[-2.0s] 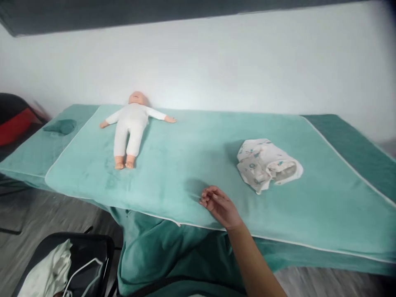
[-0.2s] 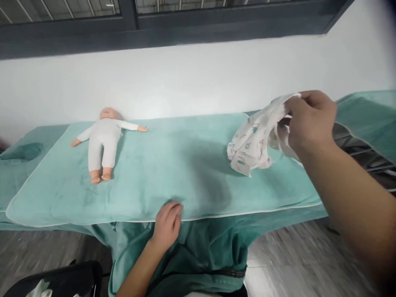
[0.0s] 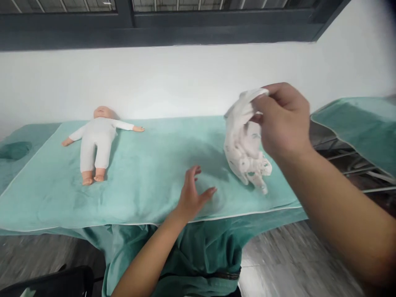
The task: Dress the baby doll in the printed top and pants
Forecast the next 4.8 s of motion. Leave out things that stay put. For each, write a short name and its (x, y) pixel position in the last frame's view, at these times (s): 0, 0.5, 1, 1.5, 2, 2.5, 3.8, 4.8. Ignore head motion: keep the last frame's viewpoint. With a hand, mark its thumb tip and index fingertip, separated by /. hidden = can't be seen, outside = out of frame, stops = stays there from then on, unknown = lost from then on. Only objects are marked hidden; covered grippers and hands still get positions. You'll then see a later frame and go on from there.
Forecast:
white printed baby top: (245, 140) (183, 150) (162, 161) (166, 160) (169, 156) (168, 156) (168, 158) (167, 159)
left hand: (214, 189)/(199, 167) (136, 151)/(140, 142) (122, 154)/(127, 150) (145, 148)/(147, 143) (159, 149)/(156, 142) (159, 148)/(156, 143) (133, 178)/(139, 178) (134, 176)/(139, 174)
right hand: (252, 99)/(254, 100) (201, 126)/(200, 126) (199, 142)/(198, 142) (187, 146)/(182, 142) (177, 148)/(177, 138) (175, 148)/(174, 141) (199, 148)/(202, 148) (212, 139)/(214, 139)

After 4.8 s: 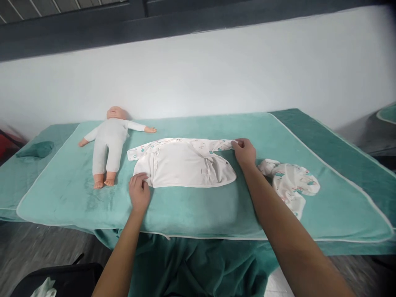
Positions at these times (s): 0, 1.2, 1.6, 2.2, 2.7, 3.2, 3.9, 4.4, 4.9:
right hand: (235, 142)/(236, 142) (233, 146)/(237, 143) (235, 145)/(242, 141) (235, 146)/(237, 139) (235, 143)/(236, 134) (240, 143)/(239, 135) (238, 141)/(239, 137) (240, 145)/(239, 137) (212, 151)/(207, 150)

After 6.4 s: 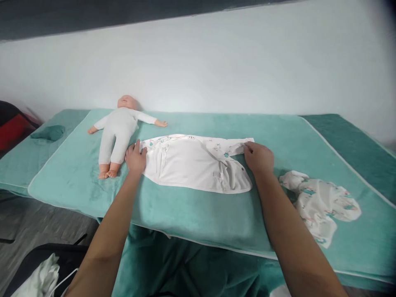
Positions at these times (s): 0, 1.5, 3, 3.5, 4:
white printed baby top: (189, 163) (201, 161) (192, 166) (197, 160) (189, 165)
left hand: (144, 149)/(139, 141) (179, 169)/(182, 164) (154, 176)/(152, 177) (152, 181)/(152, 175) (168, 183)/(176, 180)
right hand: (246, 148)/(244, 144) (176, 146)/(170, 138) (172, 147)/(173, 132) (171, 148)/(169, 139) (184, 152)/(183, 144)

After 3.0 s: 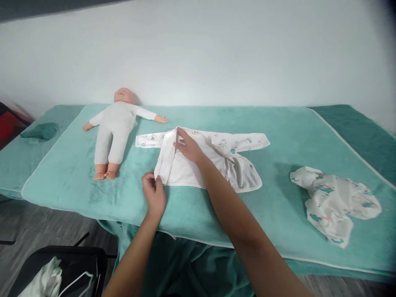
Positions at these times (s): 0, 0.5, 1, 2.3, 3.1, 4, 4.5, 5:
baby doll with white body: (118, 125) (118, 125) (118, 125) (118, 125) (118, 125) (118, 125) (120, 128) (133, 135)
left hand: (157, 176)/(155, 177) (155, 181)/(155, 175) (173, 183)/(180, 179) (174, 182)/(180, 181) (173, 181)/(179, 181) (106, 155)/(96, 143) (106, 128)/(112, 126) (116, 140)/(117, 131)
right hand: (174, 144)/(175, 128) (173, 145)/(171, 135) (187, 149)/(187, 141) (233, 152)/(233, 155) (236, 157)/(235, 148) (140, 140)/(140, 127) (125, 106)/(130, 105) (121, 103)/(129, 104)

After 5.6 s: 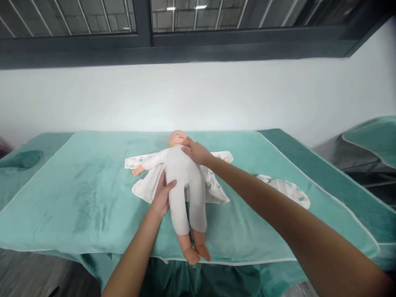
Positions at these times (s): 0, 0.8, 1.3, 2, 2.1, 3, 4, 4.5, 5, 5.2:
white printed baby top: (181, 178) (172, 181) (171, 180) (171, 180) (171, 180) (170, 181) (172, 180) (180, 178) (198, 176) (198, 176)
baby doll with white body: (183, 175) (189, 174) (190, 176) (192, 175) (192, 175) (189, 172) (191, 164) (186, 167) (182, 171) (181, 171)
left hand: (177, 180)/(170, 167) (162, 167)/(160, 160) (149, 162)/(149, 160) (152, 162)/(154, 162) (150, 161)/(153, 163) (155, 162)/(157, 162) (154, 162)/(154, 162) (154, 156)/(155, 155) (179, 165)/(184, 165) (162, 177)/(156, 170)
right hand: (183, 148)/(185, 139) (159, 155)/(158, 152) (161, 157)/(164, 156) (167, 157)/(170, 155) (168, 155)/(171, 154) (169, 155)/(168, 153) (201, 151)/(207, 146) (192, 157)/(199, 146) (188, 160)/(193, 150) (190, 158)/(194, 150)

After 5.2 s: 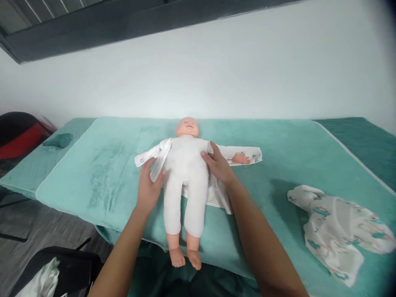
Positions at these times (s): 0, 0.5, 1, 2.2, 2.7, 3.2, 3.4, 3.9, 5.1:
white printed baby top: (207, 175) (204, 176) (193, 166) (202, 170) (201, 173) (208, 172) (212, 171) (192, 164) (190, 165)
baby doll with white body: (186, 167) (187, 169) (188, 170) (186, 171) (173, 170) (178, 169) (183, 168) (185, 171) (185, 171)
left hand: (164, 171)/(159, 162) (166, 165)/(165, 170) (201, 179)/(197, 180) (214, 152)/(219, 149) (190, 138)/(199, 136) (199, 146)/(205, 140) (211, 150)/(217, 143) (179, 135)/(184, 134) (182, 189)/(183, 174)
right hand: (202, 152)/(210, 142) (202, 153)/(208, 143) (202, 152)/(208, 143) (253, 149)/(253, 146) (215, 160)/(221, 161) unknown

